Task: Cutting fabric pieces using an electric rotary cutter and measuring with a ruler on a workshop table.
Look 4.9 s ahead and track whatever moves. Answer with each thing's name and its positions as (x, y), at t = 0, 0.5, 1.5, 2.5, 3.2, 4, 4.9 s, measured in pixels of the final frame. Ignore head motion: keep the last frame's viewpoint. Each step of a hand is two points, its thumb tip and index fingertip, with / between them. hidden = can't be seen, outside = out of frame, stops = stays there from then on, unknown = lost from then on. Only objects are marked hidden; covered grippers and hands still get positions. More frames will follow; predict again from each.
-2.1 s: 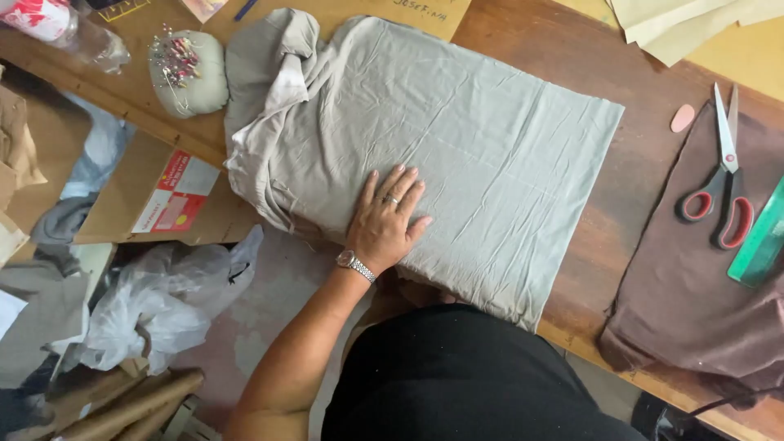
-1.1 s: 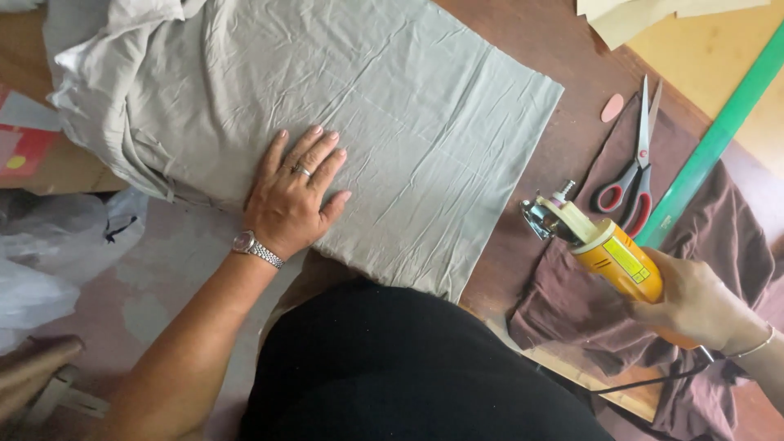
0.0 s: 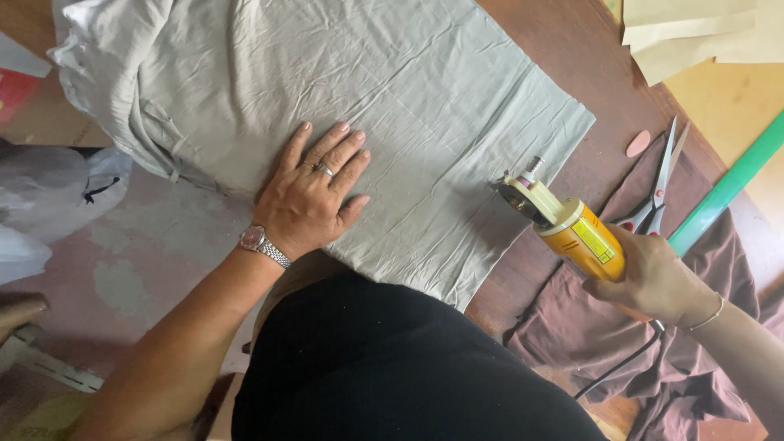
yellow electric rotary cutter: (576, 235) (549, 199) (435, 87) (606, 351) (503, 315) (482, 294) (498, 271)
large light grey fabric: (312, 116) (312, 116) (312, 116) (320, 96) (311, 61) (300, 55) (300, 55)
left hand: (370, 191)/(368, 154) (367, 192)/(365, 153) (366, 191)/(368, 145) (441, 305)/(479, 265) (490, 163)/(496, 174) (505, 136)/(496, 154) (499, 134)/(491, 156)
right hand: (589, 285)/(599, 258) (560, 249)/(572, 225) (445, 153)/(467, 122) (600, 401)/(587, 375) (471, 347)/(480, 337) (445, 308)/(462, 311) (464, 280)/(480, 287)

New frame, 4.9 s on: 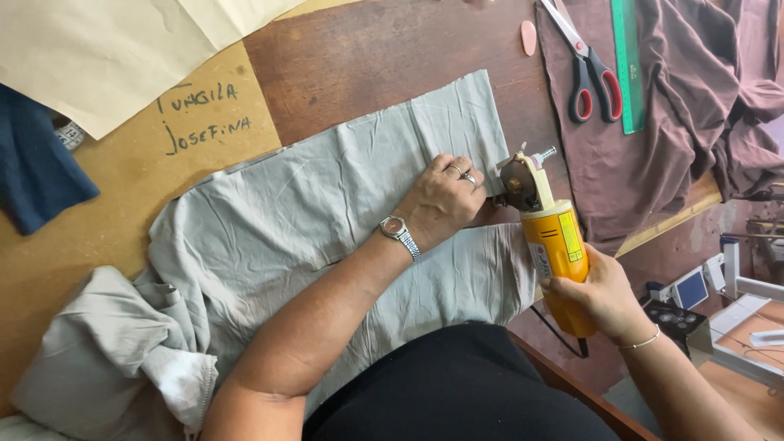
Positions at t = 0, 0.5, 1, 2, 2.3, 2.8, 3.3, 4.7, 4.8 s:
yellow electric rotary cutter: (552, 241) (547, 215) (587, 162) (610, 190) (600, 165) (594, 151) (585, 144) (589, 136) (588, 135)
left hand: (456, 175)/(468, 193) (470, 186)/(472, 193) (457, 172)/(469, 193) (495, 171)/(496, 145) (492, 187)/(504, 153) (493, 186)/(501, 155) (492, 184)/(502, 157) (482, 179)/(500, 160) (482, 179)/(500, 161)
right hand: (543, 280)/(551, 259) (527, 255)/(538, 237) (597, 197)/(555, 170) (630, 230)/(616, 213) (618, 203)/(624, 188) (613, 189)/(608, 165) (606, 180)/(603, 155) (613, 174)/(618, 150) (609, 174)/(611, 147)

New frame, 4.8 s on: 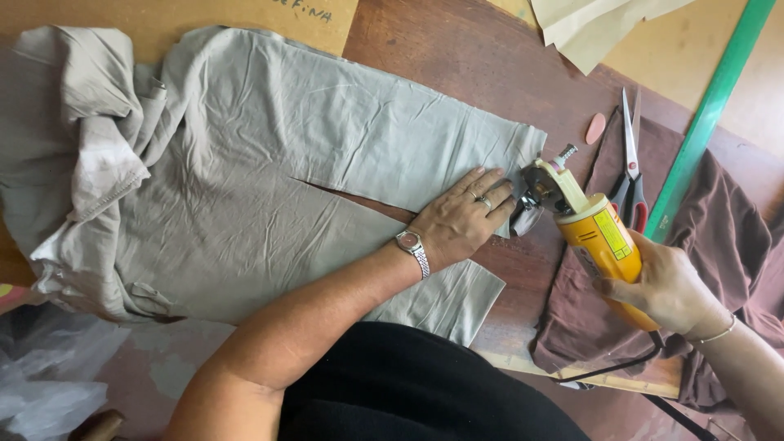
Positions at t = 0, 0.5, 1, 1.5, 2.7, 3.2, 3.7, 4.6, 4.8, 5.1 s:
yellow electric rotary cutter: (598, 238) (595, 233) (593, 229) (590, 222) (579, 195) (575, 181) (566, 160) (560, 132) (597, 104) (559, 150)
left hand: (487, 206)/(512, 202) (487, 206)/(513, 203) (488, 207)/(514, 203) (488, 206)/(514, 202) (487, 208)/(511, 204) (486, 210)/(510, 208) (489, 217)/(513, 206) (487, 211)/(512, 204) (515, 244)/(523, 194) (513, 196)/(518, 137)
right hand: (596, 281)/(611, 262) (595, 275)/(607, 251) (594, 272)/(608, 251) (592, 266)/(607, 246) (580, 237)/(606, 228) (580, 222)/(606, 209) (570, 201)/(583, 180) (571, 173)/(592, 152) (594, 154)/(608, 126) unknown

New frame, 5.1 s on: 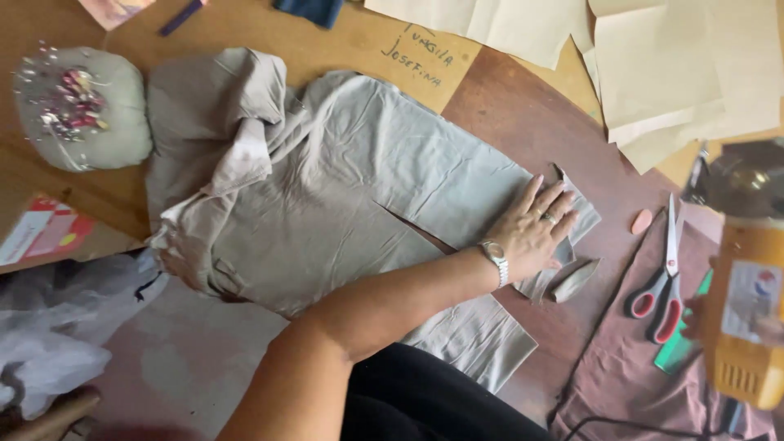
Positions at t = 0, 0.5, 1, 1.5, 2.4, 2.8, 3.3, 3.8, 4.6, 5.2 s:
yellow electric rotary cutter: (615, 233) (550, 285) (483, 340) (414, 325) outside (451, 415) (412, 334) (360, 329) (360, 312) (371, 304)
large light grey fabric: (349, 202) (349, 202) (343, 211) (310, 185) (367, 220) (356, 239) (335, 210) (326, 184) (327, 146) (321, 141)
left hand: (561, 264)/(576, 213) (494, 250)/(517, 232) (340, 224)/(345, 227) (331, 212)/(342, 216) (533, 274)/(566, 252) (476, 210)/(464, 200) (400, 188)/(391, 197) (386, 172)/(399, 180) (386, 153)/(387, 162) (383, 151)/(387, 159)

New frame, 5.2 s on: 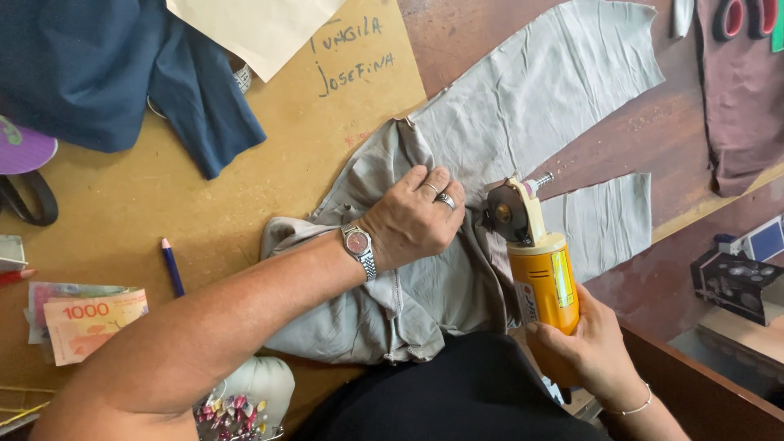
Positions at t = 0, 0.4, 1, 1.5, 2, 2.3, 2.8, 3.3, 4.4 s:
yellow electric rotary cutter: (540, 279) (541, 269) (539, 241) (511, 196) (694, 202) outside outside (742, 244) (682, 196)
large light grey fabric: (416, 254) (418, 253) (425, 257) (420, 257) (406, 252) (403, 240) (364, 252) stops
light grey fabric panel: hidden hidden hidden hidden (521, 85) (521, 85) (502, 80) (538, 106) (510, 74)
left hand: (451, 192)/(454, 189) (448, 191)/(452, 188) (429, 192)/(442, 195) (431, 198)/(431, 215) (419, 210)/(435, 199) (518, 203)/(499, 182) (602, 56)/(542, 7) (587, 193)/(657, 109) (601, 195)/(610, 139)
right hand: (530, 321)/(540, 293) (528, 313)/(539, 278) (535, 293)/(544, 253) (510, 252)/(518, 213) (721, 290)/(624, 186) outside/(775, 246) outside (749, 296)/(714, 264) (684, 238)/(678, 207)

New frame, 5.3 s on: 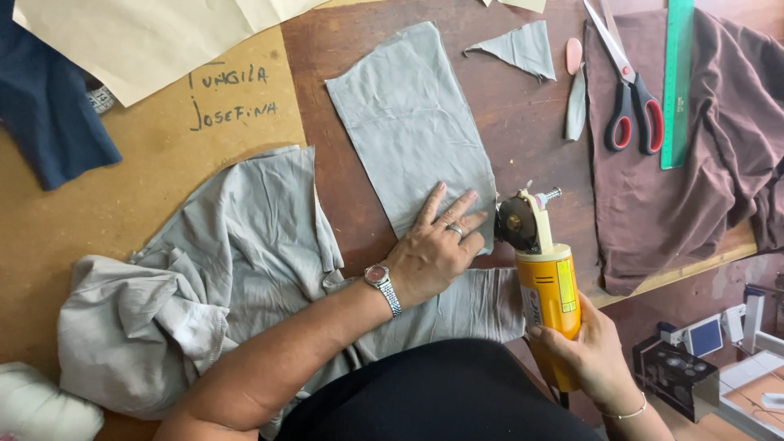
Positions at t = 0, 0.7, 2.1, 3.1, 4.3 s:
yellow electric rotary cutter: (545, 287) (543, 277) (545, 249) (537, 205) (539, 165)
light grey fabric panel: (414, 141) (414, 141) (423, 166) stops
left hand: (465, 235)/(470, 248) (474, 239)/(474, 250) (469, 208)/(457, 116) (470, 209)/(443, 108) (469, 212)/(435, 105)
right hand: (532, 327)/(540, 297) (527, 317)/(538, 288) (534, 293)/(543, 264) (528, 248)/(541, 225) (536, 208)/(545, 193)

